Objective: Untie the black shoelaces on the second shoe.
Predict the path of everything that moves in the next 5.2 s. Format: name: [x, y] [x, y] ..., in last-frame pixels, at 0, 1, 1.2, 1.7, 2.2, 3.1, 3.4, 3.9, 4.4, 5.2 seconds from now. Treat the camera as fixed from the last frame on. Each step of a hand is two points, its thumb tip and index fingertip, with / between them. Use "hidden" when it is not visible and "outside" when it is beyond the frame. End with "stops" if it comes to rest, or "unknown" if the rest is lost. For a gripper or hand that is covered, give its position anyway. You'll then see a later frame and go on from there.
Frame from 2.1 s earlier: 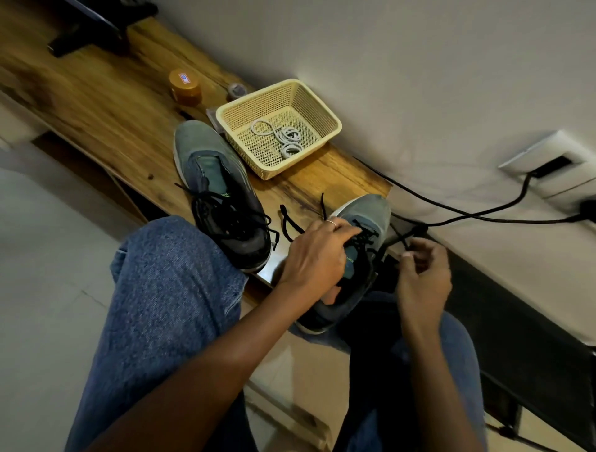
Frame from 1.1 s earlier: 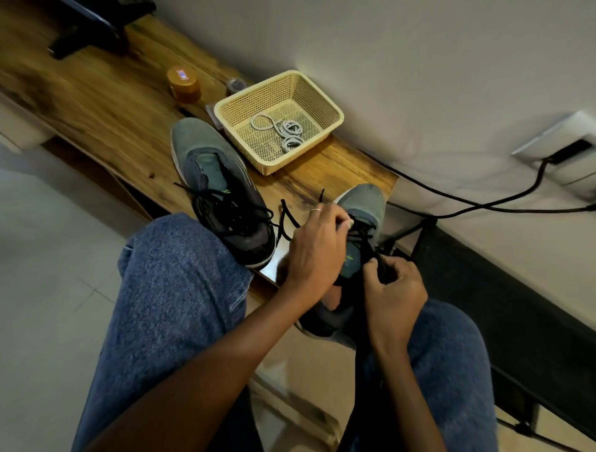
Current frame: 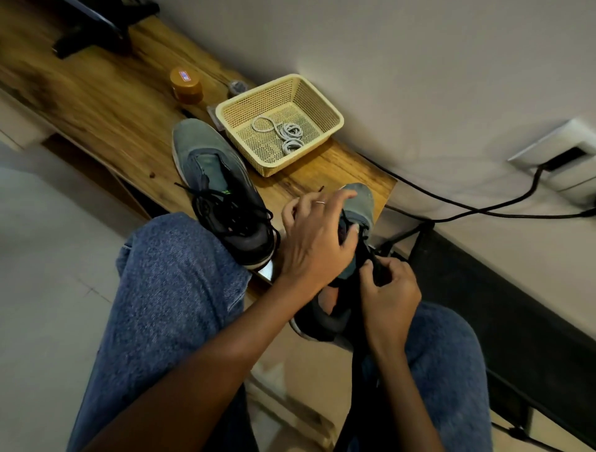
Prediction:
black shoelace: [348, 227] [358, 242] [360, 240] [354, 226] [359, 234] [359, 233] [347, 229] [346, 230] [335, 227] [339, 233]
left hand: [353, 222]/[351, 197] [353, 256]/[357, 238] [356, 245]/[354, 242] [353, 225]/[350, 200] [353, 230]/[353, 231] [355, 223]/[353, 224] [324, 193]/[318, 183] [348, 248]/[340, 204] [339, 251]/[327, 218] [341, 272]/[336, 225]
right hand: [370, 261]/[371, 259] [371, 262]/[372, 262] [369, 263]/[371, 262] [375, 263]/[377, 263] [372, 260]/[375, 261] [372, 259]/[375, 259] [378, 262]/[382, 263] [355, 252]/[362, 230] [350, 239]/[354, 232] [358, 244]/[362, 236]

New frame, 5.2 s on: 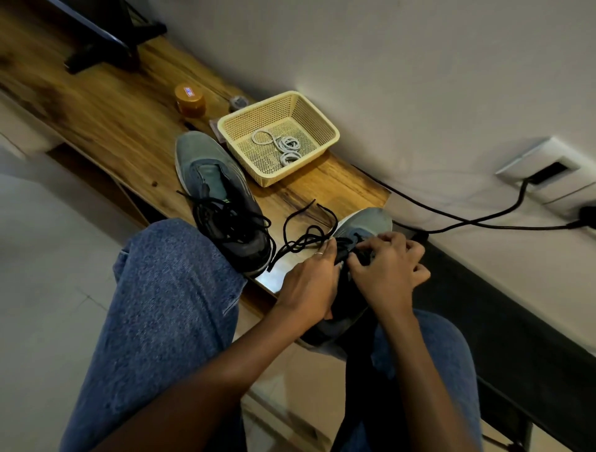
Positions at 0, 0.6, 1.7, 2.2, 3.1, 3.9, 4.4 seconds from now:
black shoelace: [333, 240] [345, 246] [330, 238] [332, 238] [341, 240] stops
left hand: [335, 279]/[330, 233] [341, 268]/[333, 232] [338, 261]/[334, 230] [335, 265]/[333, 231] [335, 260]/[333, 227] stops
right hand: [351, 251]/[355, 244] [398, 253]/[402, 246] [362, 253]/[364, 250] [358, 252]/[366, 244] [372, 245]/[376, 244] [399, 244]/[404, 246] [365, 251]/[366, 250]

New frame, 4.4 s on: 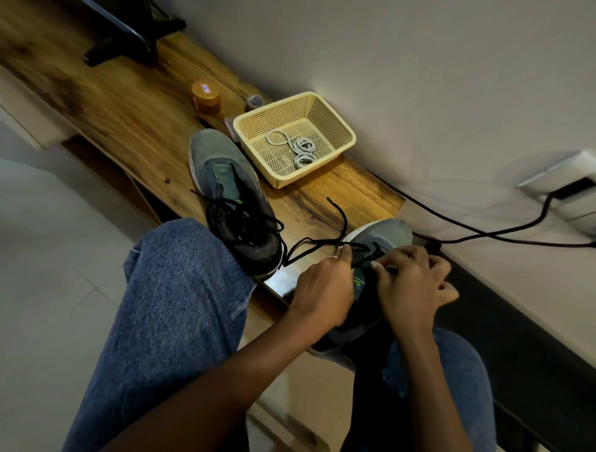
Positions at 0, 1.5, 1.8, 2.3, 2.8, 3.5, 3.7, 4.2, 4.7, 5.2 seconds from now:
grey and black sneaker: [360, 281] [355, 274] [356, 275] [357, 266] stops
black shoelace: [356, 248] [378, 241] [379, 250] [379, 237] [378, 236] [329, 229] [386, 234] [382, 244] [385, 232] [378, 240]
left hand: [346, 268]/[345, 234] [368, 222]/[373, 223] [381, 253]/[394, 240] [377, 223]/[374, 223] [373, 208]/[372, 184] [384, 246]/[386, 241] [387, 213]/[385, 211] [388, 247]/[391, 232] [379, 202]/[379, 200] [384, 248]/[386, 238]
right hand: [378, 260]/[380, 260] [387, 265]/[393, 257] [384, 262]/[389, 253] [388, 258]/[389, 252] [392, 261]/[392, 258] stops

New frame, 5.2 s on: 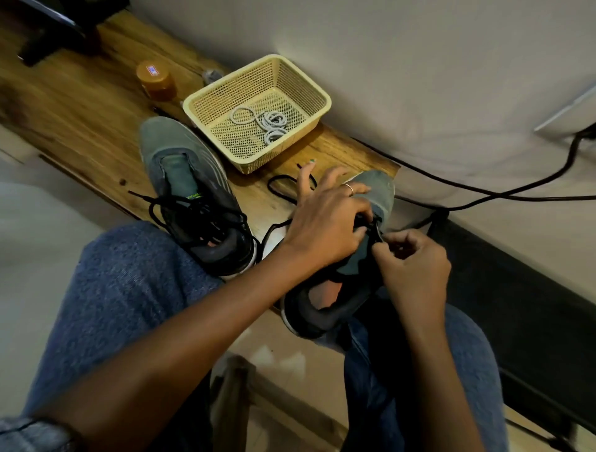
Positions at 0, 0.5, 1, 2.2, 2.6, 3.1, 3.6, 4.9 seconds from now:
grey and black sneaker: [342, 255] [344, 254] [343, 254] [347, 248] [348, 249] [344, 249] [336, 239] [330, 235]
black shoelace: [361, 220] [335, 213] [352, 212] [332, 202] [335, 201] [347, 207] [327, 197] [328, 192]
left hand: [369, 228]/[371, 216] [302, 135]/[304, 132] [361, 222]/[351, 178] [343, 231]/[336, 193] [339, 233]/[338, 194] [329, 231]/[329, 196] [318, 217]/[320, 184] [327, 211]/[322, 195]
right hand: [381, 242]/[380, 237] [391, 245]/[389, 244] [378, 240]/[379, 216] [357, 214]/[363, 201] [360, 209]/[363, 210] [406, 200]/[409, 184] [348, 194]/[353, 197] [349, 189]/[353, 168]

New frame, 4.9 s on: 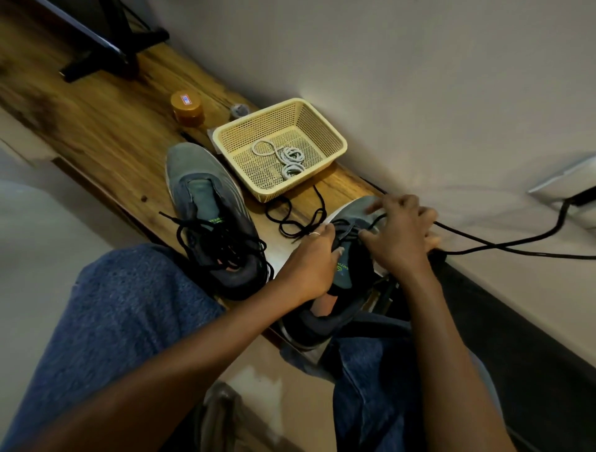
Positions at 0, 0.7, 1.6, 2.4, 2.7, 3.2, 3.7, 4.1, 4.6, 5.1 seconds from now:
grey and black sneaker: [339, 269] [341, 265] [337, 266] [336, 265] [337, 258] [332, 259] [332, 262] [334, 262] [331, 270] [331, 271]
black shoelace: [343, 229] [344, 226] [332, 220] [330, 220] [334, 218] [330, 216] [325, 217] [328, 217] [337, 227] [355, 233]
left hand: [339, 247]/[334, 230] [333, 241]/[325, 224] [322, 246]/[330, 235] [322, 248]/[327, 234] [319, 244]/[325, 226] [316, 242]/[319, 231] [325, 236]/[328, 210] [321, 237]/[323, 220] [346, 230]/[333, 209] [343, 236]/[349, 220]
right hand: [361, 228]/[366, 209] [381, 215]/[388, 205] [359, 215]/[362, 219] [347, 219]/[350, 222] [388, 190]/[388, 198] [390, 194]/[387, 198] [338, 226]/[342, 230] [399, 205]/[398, 211] [380, 223]/[372, 214] [370, 241]/[364, 225]

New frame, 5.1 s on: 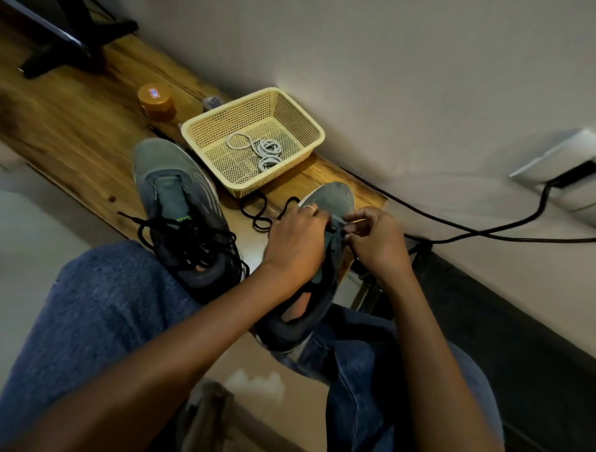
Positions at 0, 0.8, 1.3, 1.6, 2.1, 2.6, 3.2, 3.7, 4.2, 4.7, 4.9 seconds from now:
grey and black sneaker: [309, 267] [299, 270] [319, 272] [319, 272] [321, 268] [316, 273] [315, 270] [322, 266] [313, 273] [318, 266] [316, 271]
black shoelace: [332, 226] [326, 225] [313, 217] [319, 217] [322, 210] [328, 219] [326, 220] [320, 197] [331, 222] [315, 208] [326, 219]
left hand: [320, 230]/[327, 213] [318, 217]/[315, 219] [303, 207]/[307, 209] [326, 210]/[321, 201] [310, 194]/[312, 191] [328, 208]/[322, 206] [332, 220]/[332, 203] [299, 172]/[295, 170] [329, 214]/[326, 207] [309, 192]/[303, 174] [330, 215]/[327, 206]
right hand: [349, 234]/[342, 217] [315, 229]/[332, 214] [327, 234]/[335, 220] [328, 230]/[338, 229] [341, 228]/[346, 236] [339, 233]/[345, 238] [339, 232]/[347, 240] [351, 229]/[358, 235] [334, 235]/[342, 238] [344, 233]/[353, 236] [339, 234]/[348, 237]

